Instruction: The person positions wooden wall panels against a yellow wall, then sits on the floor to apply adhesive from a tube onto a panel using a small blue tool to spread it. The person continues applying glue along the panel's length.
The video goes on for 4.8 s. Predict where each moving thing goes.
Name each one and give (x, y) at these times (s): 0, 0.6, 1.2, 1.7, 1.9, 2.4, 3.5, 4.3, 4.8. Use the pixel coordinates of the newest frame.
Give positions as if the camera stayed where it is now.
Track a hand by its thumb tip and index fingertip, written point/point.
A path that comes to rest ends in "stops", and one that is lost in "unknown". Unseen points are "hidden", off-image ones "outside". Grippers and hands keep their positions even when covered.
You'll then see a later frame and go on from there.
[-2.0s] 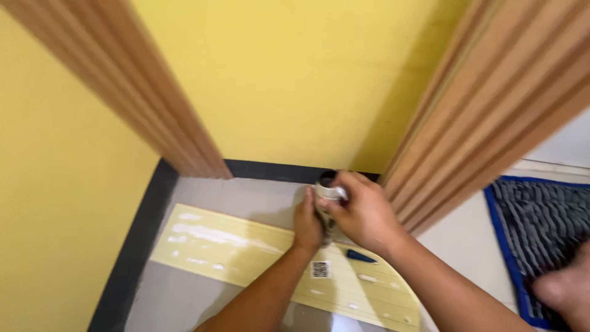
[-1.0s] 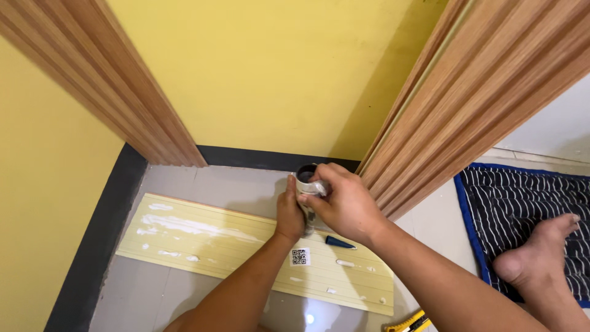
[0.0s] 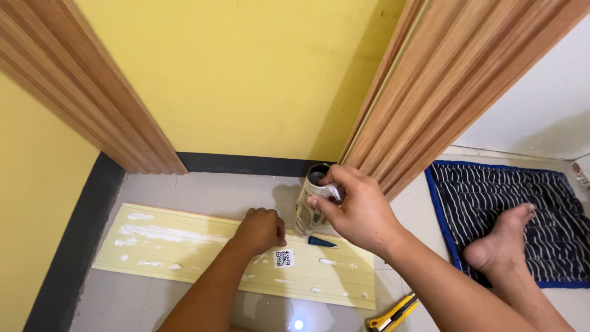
adhesive tube: (311, 199) (303, 198) (304, 201) (298, 198) (299, 199) (297, 199) (219, 193) (158, 188) (153, 180)
left hand: (283, 246)/(280, 239) (284, 243)/(281, 232) (281, 226)/(284, 213) (279, 182)/(302, 192) (281, 182)/(302, 190) (283, 187)/(299, 192) (209, 176)/(229, 185) (155, 176)/(172, 171) (135, 169)/(166, 173)
right hand: (310, 199)/(326, 186) (301, 198)/(314, 187) (303, 201)/(315, 189) (296, 192)/(310, 182) (296, 191)/(310, 182) (295, 190)/(308, 180) (212, 185)/(227, 172) (146, 186)/(157, 170) (138, 178)/(148, 160)

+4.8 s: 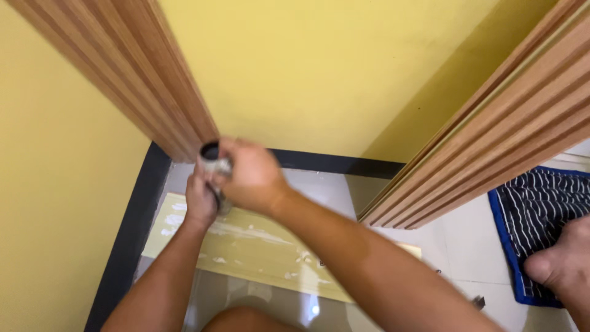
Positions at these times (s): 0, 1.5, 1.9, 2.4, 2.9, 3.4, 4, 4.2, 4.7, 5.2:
adhesive tube: (215, 175) (485, 228) (496, 236) (506, 243) (427, 236) (424, 222) (423, 226) (428, 223) (416, 222) (409, 227)
left hand: (196, 161)/(223, 166) (482, 252)/(472, 235) (491, 255)/(482, 240) (504, 273)/(495, 240) (437, 262)/(430, 249) (431, 261)/(433, 243) (436, 261)/(433, 244) (438, 259)/(439, 242) (434, 258)/(430, 243) (423, 258)/(416, 247)
right hand: (207, 176)/(217, 157) (501, 234)/(523, 235) (512, 242)/(533, 244) (530, 245)/(549, 237) (443, 267)/(446, 256) (441, 258)/(442, 244) (435, 258)/(439, 241) (435, 259)/(437, 243) (424, 256)/(427, 238) (415, 258)/(416, 237)

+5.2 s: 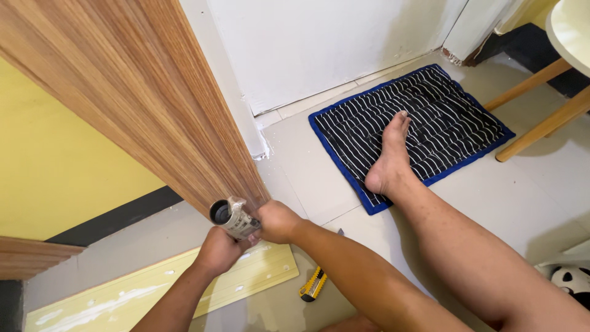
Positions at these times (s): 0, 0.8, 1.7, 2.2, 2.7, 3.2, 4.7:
adhesive tube: (236, 219) (263, 225) (249, 228) (263, 233) (236, 243) (203, 246) (171, 269)
left hand: (256, 238)/(253, 232) (280, 247)/(276, 238) (268, 254)/(265, 242) (281, 255)/(277, 245) (258, 264)/(255, 255) (226, 271)/(223, 261) (186, 290)/(183, 282)
right hand: (252, 242)/(253, 222) (278, 248)/(280, 232) (266, 252)/(270, 236) (280, 255)/(284, 241) (257, 264)/(257, 248) (222, 271)/(230, 254) (184, 288)/(191, 276)

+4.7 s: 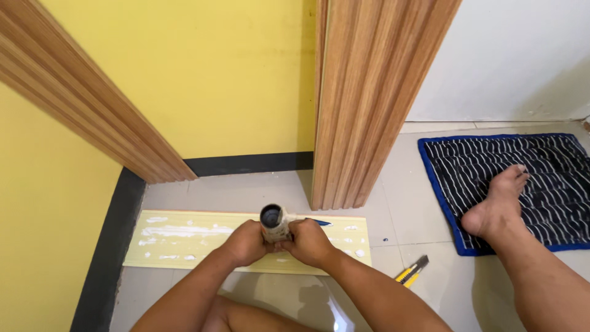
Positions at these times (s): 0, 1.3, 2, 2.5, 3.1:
adhesive tube: (274, 225) (205, 233) (170, 226) (207, 242) (217, 215)
left hand: (281, 248)/(277, 240) (209, 255)/(206, 248) (181, 255)/(181, 247) (209, 268)/(205, 262) (219, 250)/(215, 239)
right hand: (280, 245)/(287, 238) (214, 250)/(222, 246) (179, 251)/(188, 240) (213, 264)/(223, 257) (218, 245)/(220, 234)

